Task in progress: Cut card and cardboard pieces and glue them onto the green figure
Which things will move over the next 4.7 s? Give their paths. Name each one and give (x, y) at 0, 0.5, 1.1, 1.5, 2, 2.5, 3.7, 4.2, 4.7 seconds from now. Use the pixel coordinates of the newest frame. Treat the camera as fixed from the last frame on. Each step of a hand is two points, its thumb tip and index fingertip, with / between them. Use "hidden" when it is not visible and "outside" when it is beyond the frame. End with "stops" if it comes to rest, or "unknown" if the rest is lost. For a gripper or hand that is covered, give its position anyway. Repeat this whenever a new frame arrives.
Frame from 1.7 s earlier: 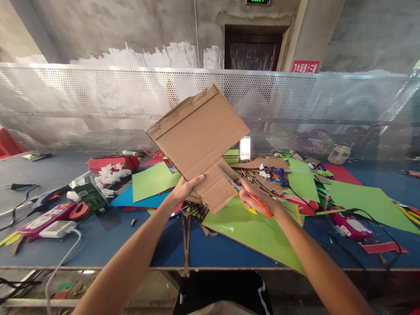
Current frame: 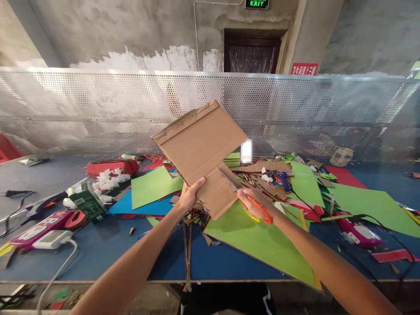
large brown cardboard sheet: (201, 149) (197, 148) (200, 150) (201, 149) (201, 150) (205, 149) (204, 155) (212, 156) (214, 158)
orange and yellow scissors: (243, 195) (243, 192) (243, 193) (241, 195) (241, 194) (241, 195) hidden (253, 190) (251, 191)
left hand: (204, 178)/(198, 171) (203, 178)/(199, 171) (205, 180)/(203, 174) (204, 179)/(201, 172) (205, 181)/(203, 175) (206, 181)/(202, 173) (201, 179)/(201, 178) (211, 182)/(209, 180) (213, 183)/(212, 180)

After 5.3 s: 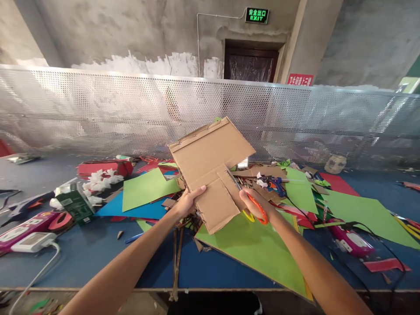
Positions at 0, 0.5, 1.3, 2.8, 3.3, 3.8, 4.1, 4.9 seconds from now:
large brown cardboard sheet: (209, 161) (210, 160) (210, 155) (206, 158) (230, 148) (232, 151) (230, 156) (236, 151)
orange and yellow scissors: (244, 195) (243, 195) (242, 195) (235, 193) (239, 193) (241, 193) (245, 196) (246, 181)
left hand: (206, 187)/(206, 183) (206, 187)/(206, 183) (204, 186)/(203, 181) (189, 183)/(192, 182) (199, 180)/(206, 176) (189, 172)/(184, 168) (186, 173)/(181, 169) (206, 184)/(203, 176)

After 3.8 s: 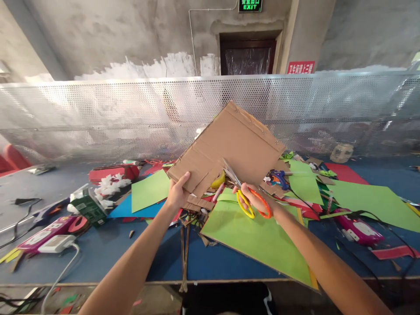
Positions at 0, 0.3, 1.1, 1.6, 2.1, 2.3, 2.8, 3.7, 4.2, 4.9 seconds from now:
large brown cardboard sheet: (231, 148) (229, 153) (235, 148) (240, 146) (228, 158) (225, 154) (227, 155) (213, 161) (214, 151) (209, 150)
orange and yellow scissors: (242, 188) (247, 191) (247, 177) (258, 173) (251, 176) (249, 176) (247, 176) (253, 193) (240, 189) (239, 186)
left hand: (190, 171)/(186, 167) (187, 172)/(183, 168) (208, 182)/(204, 174) (210, 182)/(215, 174) (219, 196)/(220, 183) (217, 197)/(217, 181) (218, 194)/(217, 181) (195, 179)/(196, 173) (198, 170)/(199, 164) (198, 172)/(201, 167)
right hand: (239, 183)/(234, 201) (245, 184)/(241, 200) (233, 187)/(239, 178) (245, 181)/(248, 173) (239, 184)/(242, 178) (238, 186)/(240, 179) (237, 186)/(238, 176) (251, 196)/(248, 200) (237, 191)/(239, 198) unknown

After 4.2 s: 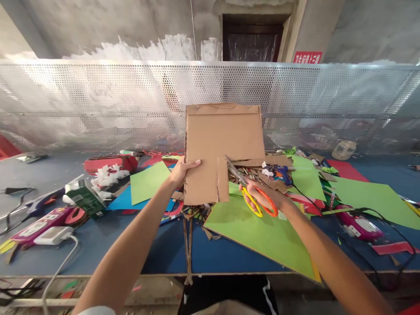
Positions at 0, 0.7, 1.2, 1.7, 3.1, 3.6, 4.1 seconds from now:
large brown cardboard sheet: (218, 144) (214, 143) (220, 149) (224, 160) (217, 145) (216, 147) hidden
orange and yellow scissors: (245, 184) (245, 181) (245, 179) (251, 190) (230, 186) (226, 187) (225, 189)
left hand: (202, 163)/(202, 157) (202, 165)/(204, 160) (201, 171)/(204, 165) (198, 176)/(202, 169) (211, 166)/(222, 164) (217, 168)/(224, 169) unknown

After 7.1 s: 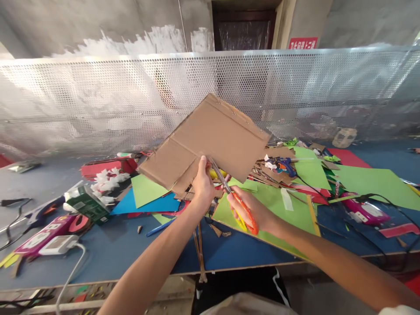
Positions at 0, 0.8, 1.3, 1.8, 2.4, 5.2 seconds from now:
large brown cardboard sheet: (208, 140) (215, 137) (219, 143) (214, 145) (220, 146) hidden
orange and yellow scissors: (230, 193) (236, 190) (252, 186) (246, 186) (238, 187) (238, 183)
left hand: (206, 156)/(207, 163) (210, 153)/(212, 160) (213, 154)/(210, 160) stops
right hand: (225, 196)/(228, 202) (233, 193)/(235, 199) (250, 189)/(251, 196) unknown

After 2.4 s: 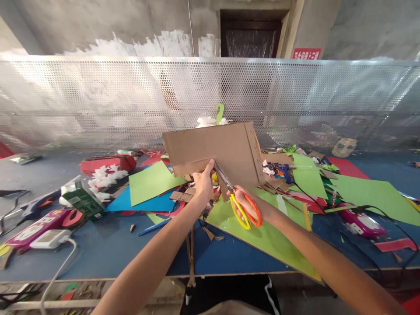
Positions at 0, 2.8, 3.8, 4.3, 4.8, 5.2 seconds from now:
large brown cardboard sheet: (219, 150) hidden hidden hidden hidden (205, 159)
orange and yellow scissors: (234, 191) (233, 187) (236, 188) (236, 190) (235, 191) (250, 175)
right hand: (235, 190)/(231, 201) (230, 188)/(234, 198) (230, 189)/(233, 197) (230, 187)/(234, 199) (231, 188)/(232, 201) (241, 182)/(246, 181)

